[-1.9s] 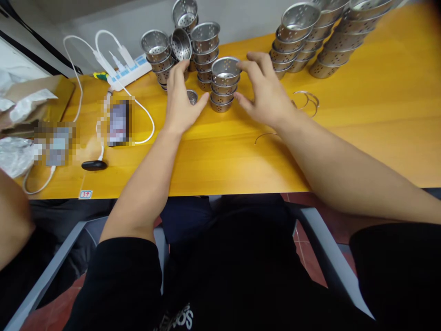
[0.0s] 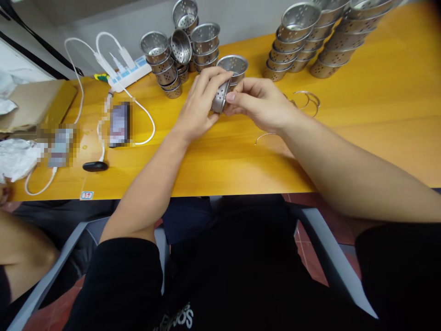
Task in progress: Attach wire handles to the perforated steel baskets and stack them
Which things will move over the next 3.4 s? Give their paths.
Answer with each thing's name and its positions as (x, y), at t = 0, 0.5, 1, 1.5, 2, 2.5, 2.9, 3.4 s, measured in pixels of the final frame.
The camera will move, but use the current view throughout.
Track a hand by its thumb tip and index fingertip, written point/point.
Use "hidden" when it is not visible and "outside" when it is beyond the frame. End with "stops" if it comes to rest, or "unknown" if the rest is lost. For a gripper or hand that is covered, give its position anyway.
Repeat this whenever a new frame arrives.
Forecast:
perforated steel basket: (220, 96) (221, 96) (191, 79) (189, 71) (206, 71) (211, 73) (212, 79) (212, 77)
stack of perforated steel baskets: (232, 75) (232, 75) (232, 75) (220, 92) (212, 104) stops
left hand: (220, 113)/(233, 75) (216, 115)/(237, 78) (204, 100)/(202, 65) (191, 79)/(176, 55) (206, 90)/(182, 42) (211, 90)/(200, 44) (216, 91)/(209, 68) (221, 100)/(209, 59)
right hand: (219, 96)/(235, 101) (224, 106)/(237, 102) (248, 123)/(254, 115) (225, 105)/(223, 82) (219, 116)/(215, 89) (218, 113)/(217, 56) (220, 110)/(217, 64) (220, 108)/(218, 63)

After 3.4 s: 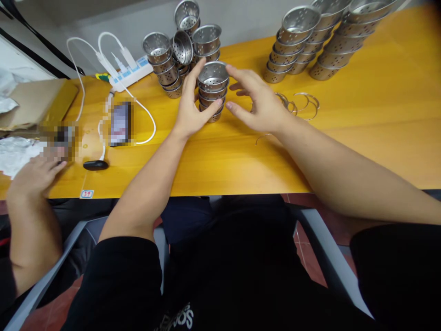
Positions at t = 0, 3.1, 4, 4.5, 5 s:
perforated steel basket: (213, 78) (276, 15) stops
stack of perforated steel baskets: (213, 103) (263, 50) stops
stack of perforated steel baskets: (208, 46) (233, 44) (240, 34) stops
perforated steel basket: (156, 46) (156, 46) (156, 46) (152, 45) (175, 57)
perforated steel basket: (161, 61) (161, 61) (156, 62) (154, 62) (174, 76)
left hand: (222, 101)/(211, 60) (249, 76)/(241, 53) (147, 47)/(118, 30) (160, 52)/(142, 51) unknown
right hand: (221, 108)/(219, 64) (223, 114)/(221, 98) (223, 117)/(220, 104) (224, 118)/(223, 104) (225, 115)/(223, 101)

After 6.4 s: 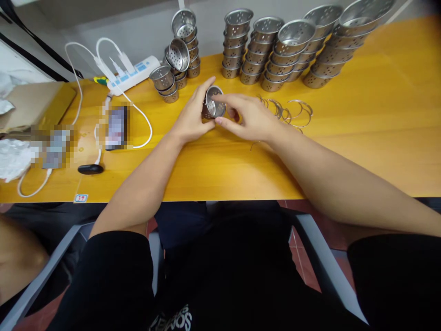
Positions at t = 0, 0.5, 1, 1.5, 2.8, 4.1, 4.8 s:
perforated steel basket: (215, 102) (215, 104) (213, 102) (193, 87) (221, 107) stops
perforated steel basket: hidden hidden hidden (203, 107) (208, 96) (210, 101) (206, 93)
curved wire handle: hidden (214, 101) (224, 104) (257, 111) hidden hidden hidden
left hand: (223, 121)/(219, 81) (217, 121)/(222, 88) (218, 119)/(218, 84) (203, 98)/(187, 76) (217, 114)/(209, 80) (220, 119)/(215, 86) (210, 109)/(200, 85)
right hand: (210, 125)/(208, 103) (213, 120)/(212, 108) (223, 119)/(218, 108) (242, 118)/(249, 115) (216, 126)/(209, 87) (223, 99)/(221, 88) (220, 119)/(217, 98)

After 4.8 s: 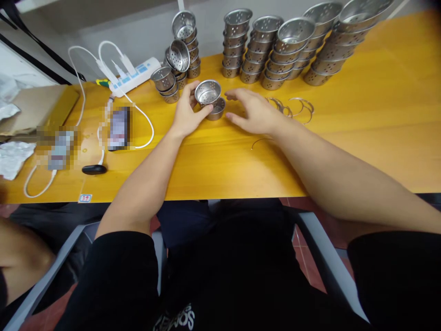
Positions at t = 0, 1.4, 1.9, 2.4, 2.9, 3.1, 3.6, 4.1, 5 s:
perforated steel basket: (207, 93) (216, 102) stops
perforated steel basket: (163, 77) (163, 77) (163, 77) (222, 80) (218, 95) (217, 96) (217, 95) (217, 96) (215, 89)
left hand: (211, 108)/(201, 85) (183, 83)/(171, 67) (155, 77)/(157, 81) (218, 102)/(215, 80) (221, 116)/(219, 75) (221, 118)/(222, 77) (222, 118)/(223, 74) (219, 118)/(224, 74) (217, 105)/(212, 66)
right hand: (221, 118)/(218, 97) (221, 114)/(219, 93) (222, 114)/(220, 96) (221, 106)/(214, 86) (215, 124)/(207, 100) (217, 122)/(209, 100) (216, 115)/(214, 105) (218, 116)/(217, 108) (221, 111)/(218, 102)

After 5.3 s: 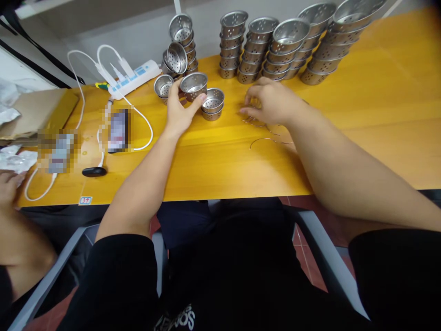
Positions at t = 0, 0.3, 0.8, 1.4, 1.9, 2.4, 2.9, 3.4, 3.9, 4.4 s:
perforated steel basket: (194, 86) (206, 89) (210, 93) stops
perforated steel basket: (163, 86) (163, 86) (163, 86) (163, 86) (165, 86) (165, 81) (208, 91) (210, 92) (215, 96) (209, 97)
left hand: (200, 102)/(191, 78) (208, 105)/(200, 79) (213, 111)/(205, 83) (213, 112)/(205, 83) (180, 91)/(176, 84) (161, 89)/(162, 74) (216, 107)/(221, 91) (217, 110)/(208, 57) (213, 110)/(225, 70) (213, 107)/(229, 75)
right hand: (235, 112)/(241, 108) (233, 105)/(235, 96) (220, 103)/(212, 86) (220, 103)/(214, 94) (221, 102)/(217, 90) (215, 129)/(209, 121) (216, 115)/(213, 89) (215, 125)/(208, 105) (217, 104)/(224, 104) (219, 107)/(221, 106)

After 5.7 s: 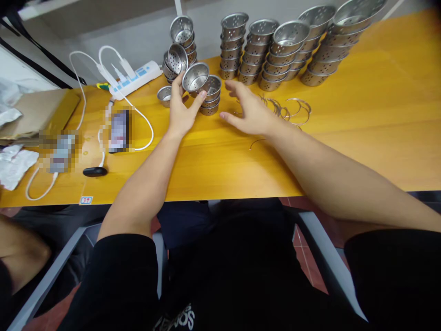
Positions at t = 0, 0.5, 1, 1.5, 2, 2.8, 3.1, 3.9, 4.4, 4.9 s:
perforated steel basket: (195, 79) (201, 81) (204, 81) (204, 82) (204, 82) (205, 74) stops
perforated steel basket: (165, 96) (165, 96) (165, 96) (165, 96) (165, 96) (172, 99) (184, 93) (210, 101) (213, 108) (214, 108)
left hand: (197, 94)/(187, 66) (203, 93)/(191, 63) (208, 94)/(198, 63) (209, 93)/(203, 70) (212, 97)/(204, 72) (182, 103)/(171, 104) (192, 101)/(180, 73) (214, 122)/(220, 87) (214, 125)/(222, 94) (213, 125)/(223, 97)
right hand: (215, 122)/(216, 88) (212, 122)/(208, 90) (214, 122)/(207, 88) (212, 119)/(207, 84) (213, 120)/(208, 83) (213, 137)/(205, 118) (215, 127)/(208, 112) (217, 120)/(210, 111) (221, 120)/(224, 113) (221, 122)/(226, 114)

